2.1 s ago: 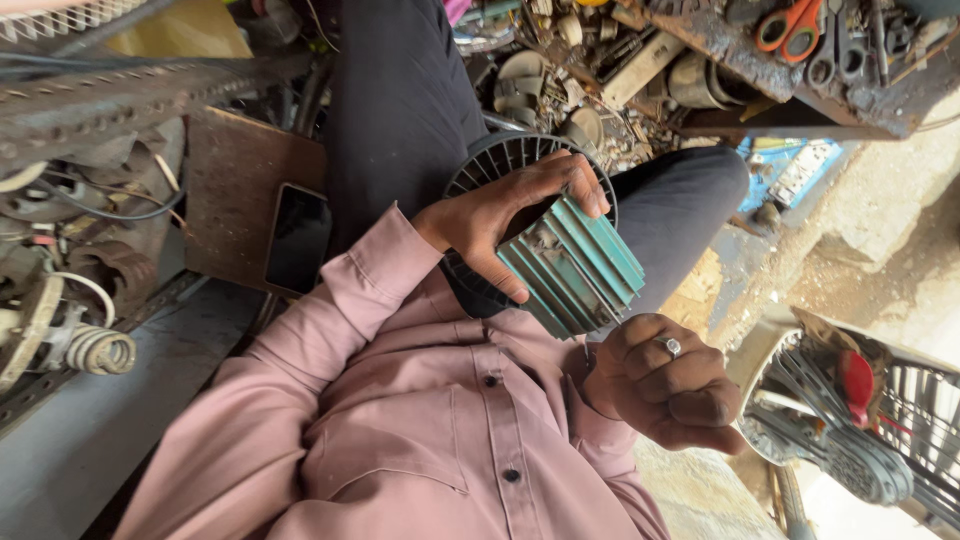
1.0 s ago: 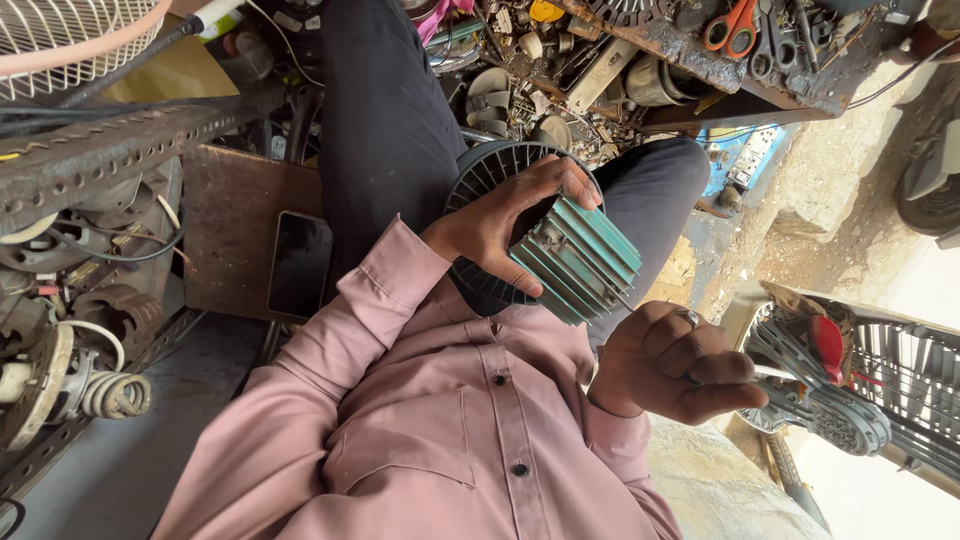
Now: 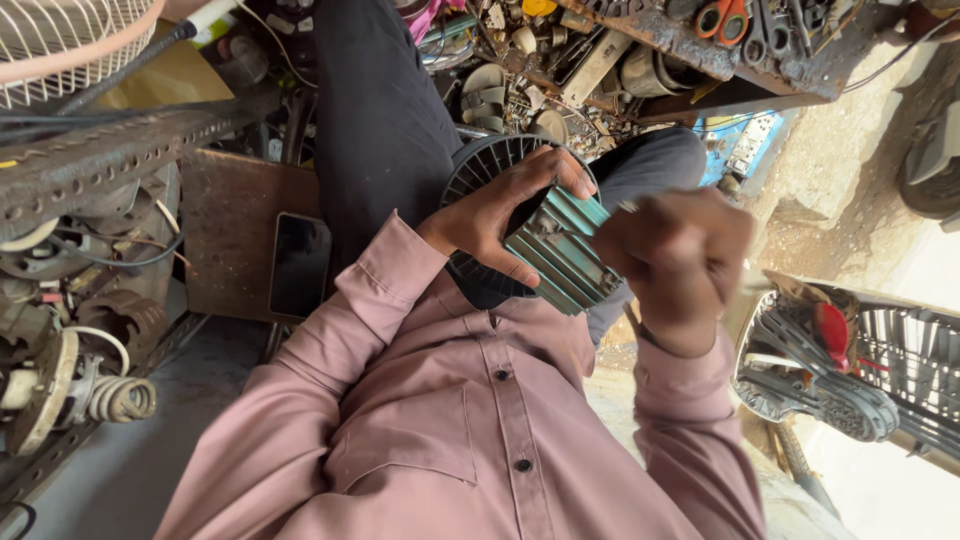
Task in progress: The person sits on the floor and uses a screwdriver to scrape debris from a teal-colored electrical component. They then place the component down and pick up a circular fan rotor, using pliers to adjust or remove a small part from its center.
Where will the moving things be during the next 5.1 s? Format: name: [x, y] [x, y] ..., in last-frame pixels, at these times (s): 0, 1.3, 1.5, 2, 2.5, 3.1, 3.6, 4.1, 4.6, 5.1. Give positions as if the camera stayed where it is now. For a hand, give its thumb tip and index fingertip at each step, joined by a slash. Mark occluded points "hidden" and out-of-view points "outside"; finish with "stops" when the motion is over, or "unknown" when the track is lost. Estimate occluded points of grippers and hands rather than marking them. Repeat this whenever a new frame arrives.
blue-handled screwdriver: hidden hidden hidden hidden [602, 273] [646, 292] [636, 285] hidden hidden hidden
left hand: [538, 286]/[585, 194] [525, 282]/[566, 150] [526, 284]/[565, 149] [527, 280]/[575, 186] [527, 281]/[571, 192] [521, 284]/[566, 196] [520, 292]/[553, 174] [520, 294]/[567, 169] [522, 291]/[568, 196] [521, 297]/[557, 165]
right hand: [693, 233]/[656, 276] [731, 278]/[665, 292] [726, 301]/[673, 307] [726, 335]/[662, 334] [715, 384]/[660, 351] [800, 388]/[737, 372] [754, 363]/[696, 367] [740, 334]/[684, 348] [699, 371]/[656, 368] [719, 338]/[673, 350]

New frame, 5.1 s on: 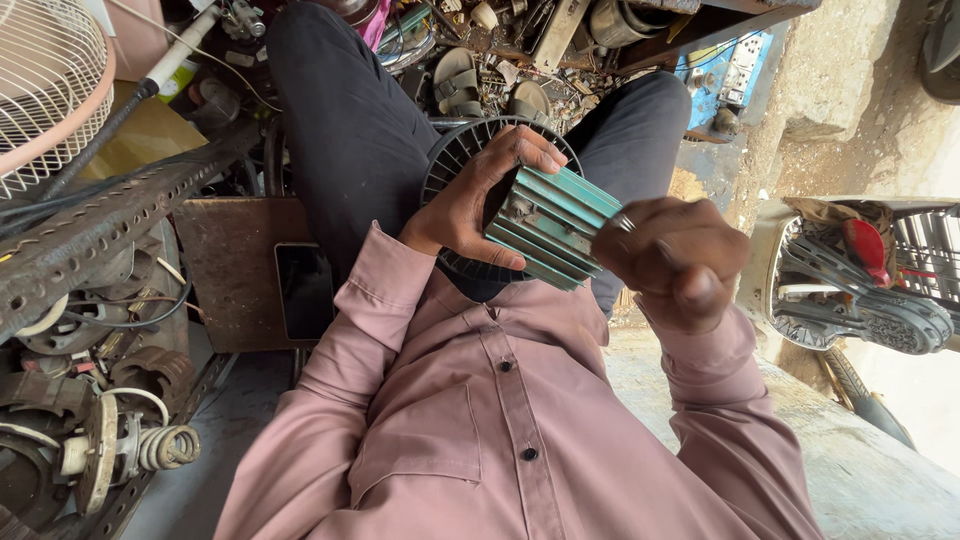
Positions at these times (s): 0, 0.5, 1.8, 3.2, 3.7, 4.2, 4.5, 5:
teal finned motor housing: [550, 226] [553, 226] [561, 188] outside outside [897, 353] [757, 267] [672, 306]
blue-handled screwdriver: hidden [620, 245] outside outside stops
left hand: [525, 275]/[529, 139] [531, 271]/[557, 162] [352, 193]/[372, 69] [940, 535]/outside outside [927, 417]/outside [789, 267]/[781, 212] [751, 158]/[778, 106]
right hand: [710, 280]/[676, 299] [782, 300]/[724, 305] [612, 9]/outside [915, 500]/outside [901, 475]/[892, 374] [820, 376]/[835, 307] [779, 290]/[761, 249] [700, 339]/[680, 305]

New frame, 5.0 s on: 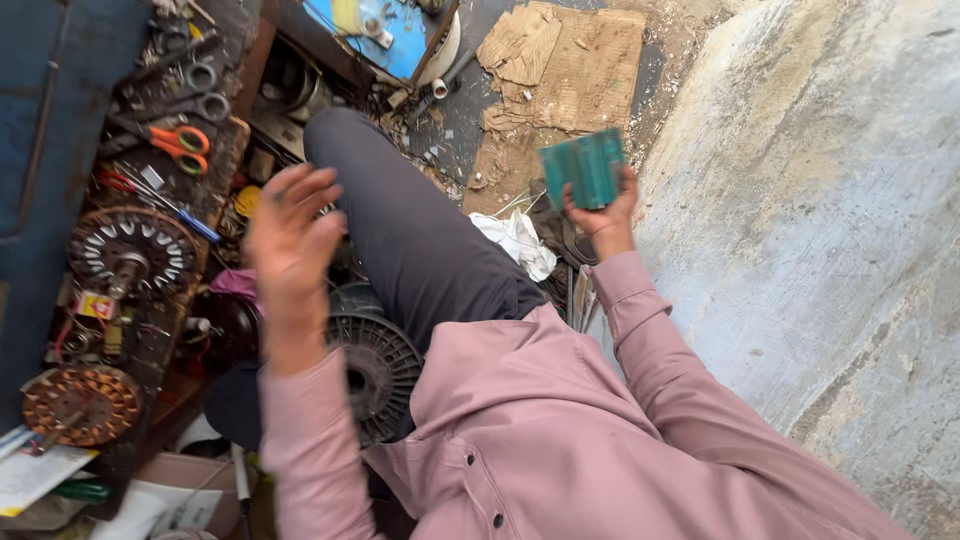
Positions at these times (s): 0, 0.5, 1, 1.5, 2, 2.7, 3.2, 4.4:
teal finned motor housing: [583, 168] [660, 157] [407, 233] [310, 417] [332, 410] [327, 410] [327, 407] [341, 374]
left hand: [336, 223]/[301, 174] [228, 408]/[204, 395] [265, 402]/[240, 389] [267, 518]/[248, 434] [292, 500]/[275, 431] [323, 502]/[268, 437] outside/[203, 459] [394, 396]/[299, 340]
right hand: [633, 154]/[593, 150] [710, 161]/[677, 150] [446, 271]/[443, 166] [384, 433]/[294, 360] [412, 425]/[311, 340] [410, 418]/[312, 324] [311, 268]/[249, 275] [285, 229]/[271, 211]

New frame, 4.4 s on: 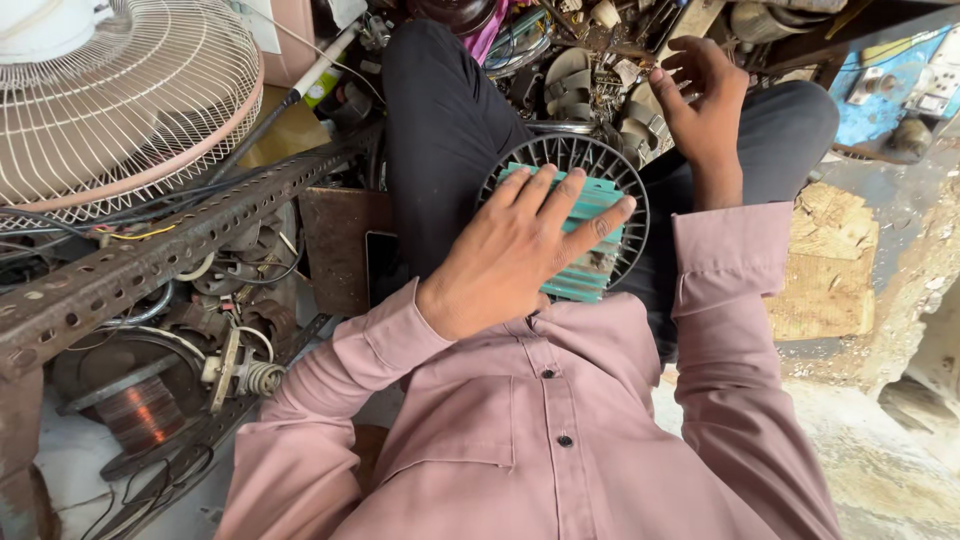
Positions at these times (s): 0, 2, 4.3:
teal finned motor housing: [570, 233] [349, 303] [368, 271]
left hand: [556, 293]/[634, 196] [348, 354]/[333, 279] [371, 292]/[326, 233]
right hand: [654, 74]/[672, 49] [659, 60]/[650, 64] [671, 66]/[653, 70]

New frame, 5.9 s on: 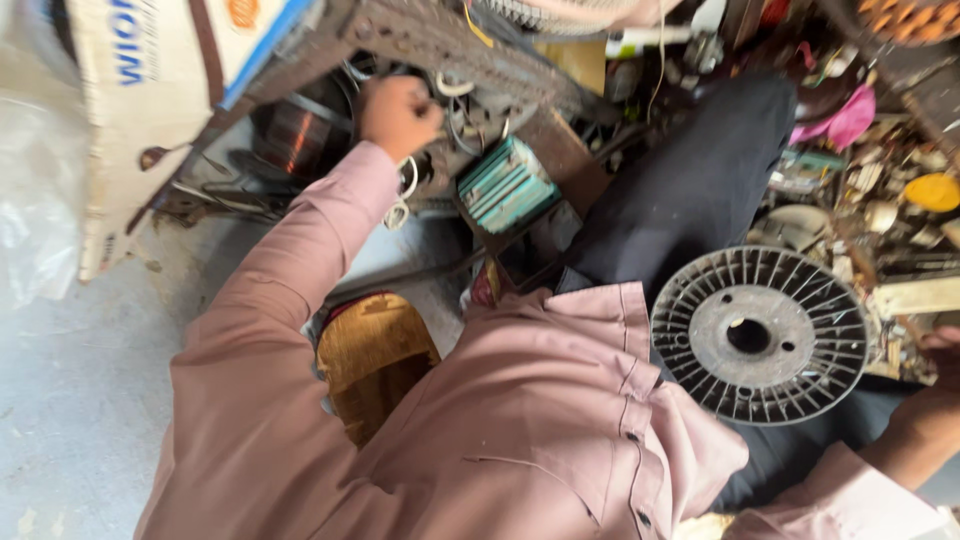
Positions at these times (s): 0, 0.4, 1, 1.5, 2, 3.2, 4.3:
left hand: [441, 105]/[424, 105] [414, 47]/[395, 40] [427, 48]/[410, 39] [413, 48]/[397, 36] [409, 59]/[392, 43] [397, 49]/[379, 28] [408, 46]/[388, 15]
right hand: outside/[949, 315] outside [953, 308]/[938, 301] [951, 304]/[935, 295] outside/[955, 310] outside/[945, 250] outside/[951, 288]

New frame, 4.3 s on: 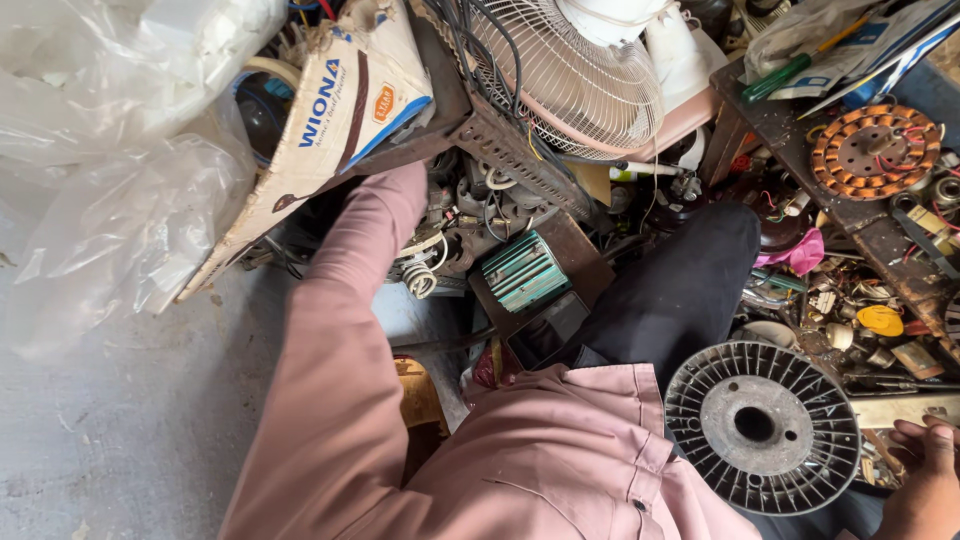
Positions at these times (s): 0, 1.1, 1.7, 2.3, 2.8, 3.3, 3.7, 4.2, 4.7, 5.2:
round slotted metal fan rotor with shaft: hidden hidden [426, 182] [455, 252] [635, 330] [791, 464] [772, 436] [752, 425] [796, 405] [798, 404]
left hand: [454, 159]/[441, 134] [433, 149]/[419, 117] [412, 154]/[398, 119] [436, 243]/[467, 214] [600, 320]/[675, 281] [755, 468]/[886, 456] [740, 446]/[839, 401] [743, 440]/[759, 399] [742, 366]/[779, 334] [725, 229]/[751, 200]
right hand: [943, 428]/[925, 415] [924, 414]/[913, 403] [912, 405]/[902, 394] unknown

